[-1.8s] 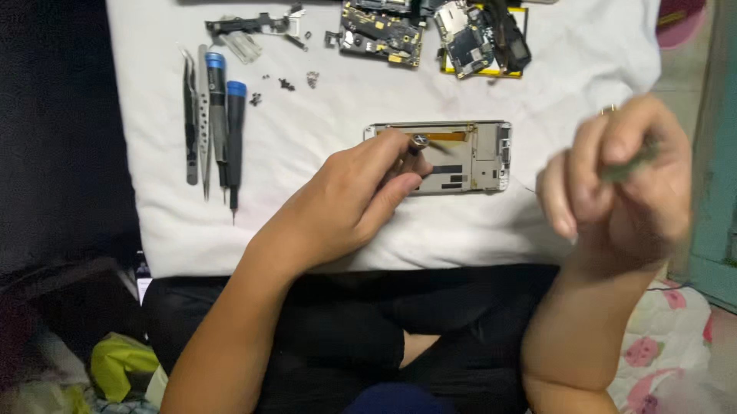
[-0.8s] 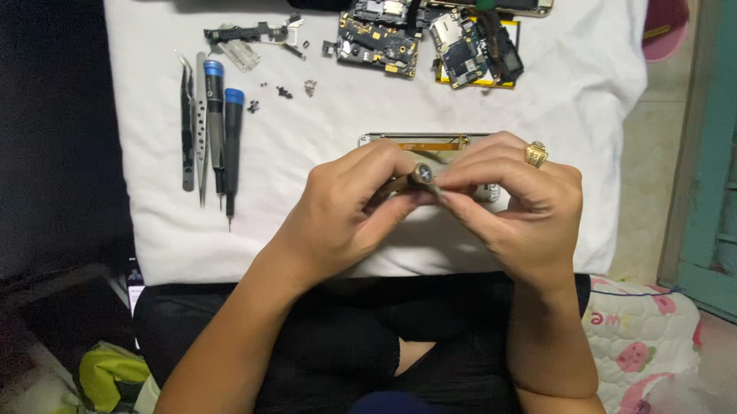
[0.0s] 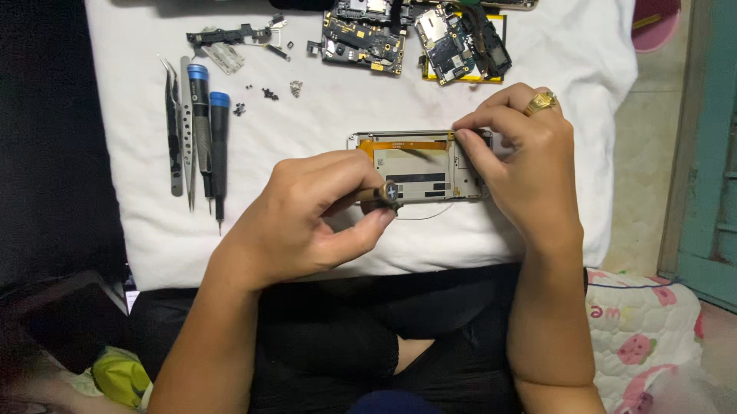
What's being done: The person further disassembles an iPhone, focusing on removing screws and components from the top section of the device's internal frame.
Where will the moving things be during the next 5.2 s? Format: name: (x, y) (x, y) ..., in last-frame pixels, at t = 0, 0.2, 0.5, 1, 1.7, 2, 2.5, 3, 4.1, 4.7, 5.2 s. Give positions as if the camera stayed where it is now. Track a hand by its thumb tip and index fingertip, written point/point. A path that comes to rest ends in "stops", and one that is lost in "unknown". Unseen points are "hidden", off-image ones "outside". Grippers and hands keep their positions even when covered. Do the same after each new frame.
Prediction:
silver phone frame: (421, 168) (421, 168) (421, 168) (421, 168) (421, 168) (421, 168) (421, 168) (421, 168) (410, 169) (408, 177) (401, 180)
gold screwdriver: (382, 194) (370, 189) (362, 194) (358, 200) (387, 197) (387, 189) (372, 173) (368, 169) (255, 107) (156, 104) (158, 127)
small green circuit board with wire: (389, 207) (377, 206) (375, 211) (377, 216) (425, 199) (432, 179) (491, 43) (479, 47) stops
black curved tweezers: (174, 129) (174, 129) (174, 129) (174, 129) (174, 129) (174, 129) (174, 129) (174, 129) (174, 129) (174, 129) (140, 83)
left hand: (389, 213)/(368, 210) (381, 210)/(362, 205) (373, 213)/(352, 211) (374, 218)/(358, 217) (417, 208)/(415, 193) (418, 203)/(419, 168) (383, 176)/(399, 153) (371, 178)/(392, 152) (289, 115)/(283, 102) (145, 103)/(135, 97) (144, 87)/(135, 107)
right hand: (459, 126)/(458, 127) (465, 129)/(454, 128) (453, 129)/(454, 129) (461, 130)/(452, 126) (431, 203)/(427, 186) (448, 170)/(452, 170) (519, 37)/(516, 36) (515, 60)/(516, 62) (400, 214)/(403, 128) (405, 214)/(390, 147) (401, 167)/(405, 139)

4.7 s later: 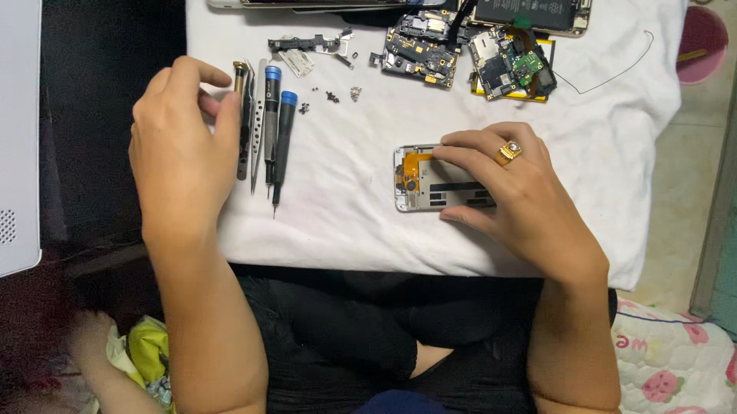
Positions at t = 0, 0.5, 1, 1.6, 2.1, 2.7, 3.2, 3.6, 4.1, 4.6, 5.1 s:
gold screwdriver: (238, 98) (241, 116) stops
black curved tweezers: (245, 124) (234, 78) (379, 141) (390, 151) (386, 157) (389, 164) (390, 167) stops
orange flex cable assembly: (412, 162) (412, 162) (412, 162) (418, 163) (419, 166) (419, 170) stops
left hand: (229, 96)/(222, 90) (234, 82)/(225, 98) (381, 148)/(383, 140) (382, 154)/(384, 150) (382, 160)/(384, 156) (382, 164)/(380, 164) (384, 165)/(382, 165) (385, 166)/(382, 166) (387, 169)/(382, 169) stops
right hand: (444, 216)/(438, 152) (445, 171)/(452, 146) (449, 157)/(448, 159) (456, 156)/(444, 158) (458, 156)/(442, 162) (461, 155)/(443, 159) (457, 152)/(441, 156) (458, 151)/(442, 153) (458, 152)/(442, 152) (461, 150)/(442, 150) (464, 146)/(446, 144)

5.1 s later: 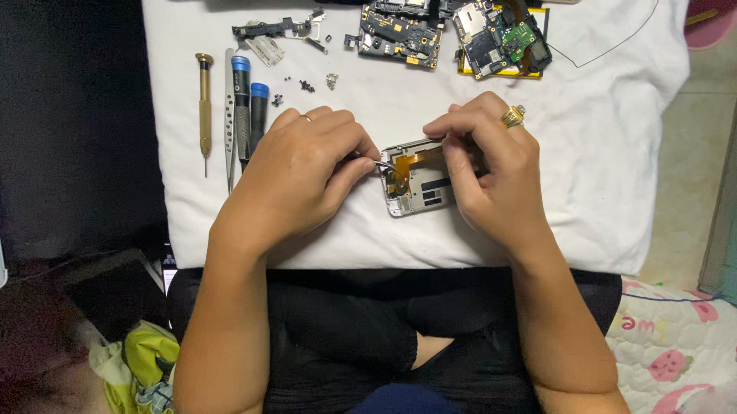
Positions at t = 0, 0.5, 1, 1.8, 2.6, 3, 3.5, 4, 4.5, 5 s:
silver phone frame: (436, 177) (438, 177) (455, 170) stops
black curved tweezers: (377, 162) (373, 162) (364, 139) (374, 127) (377, 132) (374, 129) (376, 129) (375, 129) (374, 128) (363, 115)
orange flex cable assembly: (404, 166) (407, 167) (404, 151) (604, 24) (596, 25) (586, 13) (586, 26) (588, 28) (575, 32) (574, 29)
left hand: (372, 164)/(364, 164) (373, 164)/(367, 164) (363, 139)/(358, 144) (379, 131)/(380, 121) (381, 134)/(383, 128) (376, 132)/(378, 125) (379, 133)/(380, 126) (377, 132)/(379, 128) (375, 130)/(377, 125) (358, 121)/(363, 115)
right hand: (449, 134)/(430, 132) (452, 132)/(435, 128) (466, 132)/(490, 87) (605, 54)/(602, 74) (548, 48)/(535, 22) (600, 37)/(590, 37) (596, 46)/(593, 48) (600, 37)/(575, 52) (590, 46)/(572, 48) (581, 50)/(574, 51)

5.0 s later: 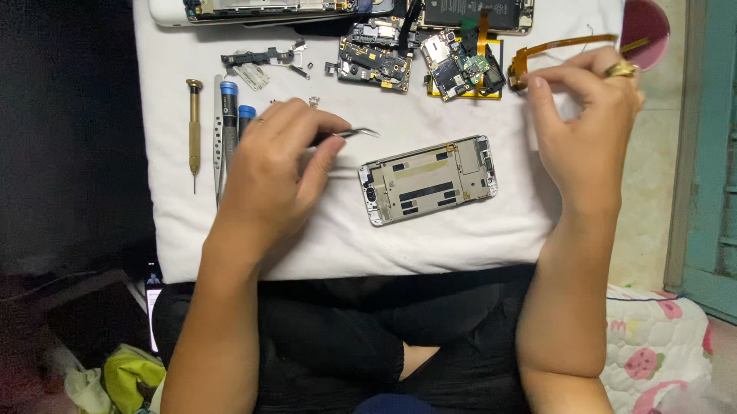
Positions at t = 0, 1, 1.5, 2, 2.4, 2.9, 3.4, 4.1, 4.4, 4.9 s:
silver phone frame: (427, 181) (426, 184) (418, 170) (417, 161) (430, 150) (330, 60) outside outside outside outside
black curved tweezers: (342, 133) (194, 102) (195, 128) stops
left hand: (338, 139)/(342, 133) (197, 114)/(178, 96) (387, 226)/(382, 135) (380, 208)/(370, 114) (387, 201)/(387, 144) (248, 99)/(281, 80) (141, 25)/(139, 15) (254, 3)/outside (246, 15)/outside (262, 10)/outside
right hand: (532, 75)/(526, 77) (448, 213)/(428, 152) (430, 204)/(436, 140) (430, 192)/(467, 115) (458, 194)/(492, 81) (444, 175)/(469, 84) (429, 152)/(436, 112) (426, 155)/(420, 144) (425, 157)/(417, 148) (419, 159)/(413, 152)

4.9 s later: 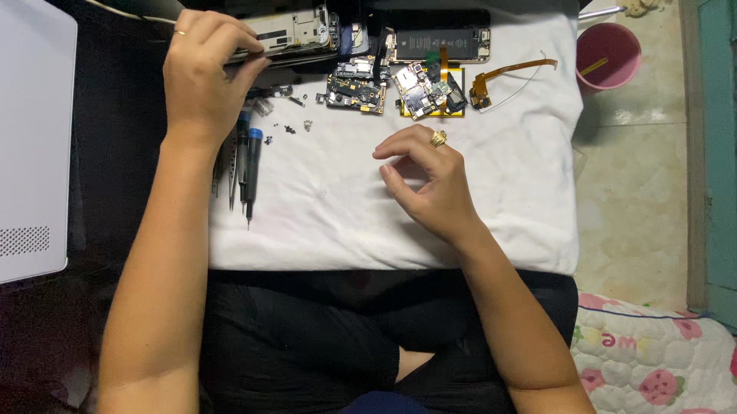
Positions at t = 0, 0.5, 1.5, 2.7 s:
silver phone frame: (280, 34) (283, 33) (260, 27) (260, 27)
opened iPhone with black battery: (438, 44) (438, 44) (438, 44) (465, 22)
left hand: (268, 57)/(255, 50) (268, 57)/(262, 49) (212, 97)/(223, 95) (201, 102)/(214, 99)
right hand: (384, 164)/(378, 159) (382, 165)/(377, 160) (481, 66)/(469, 27) (492, 46)/(485, 24)

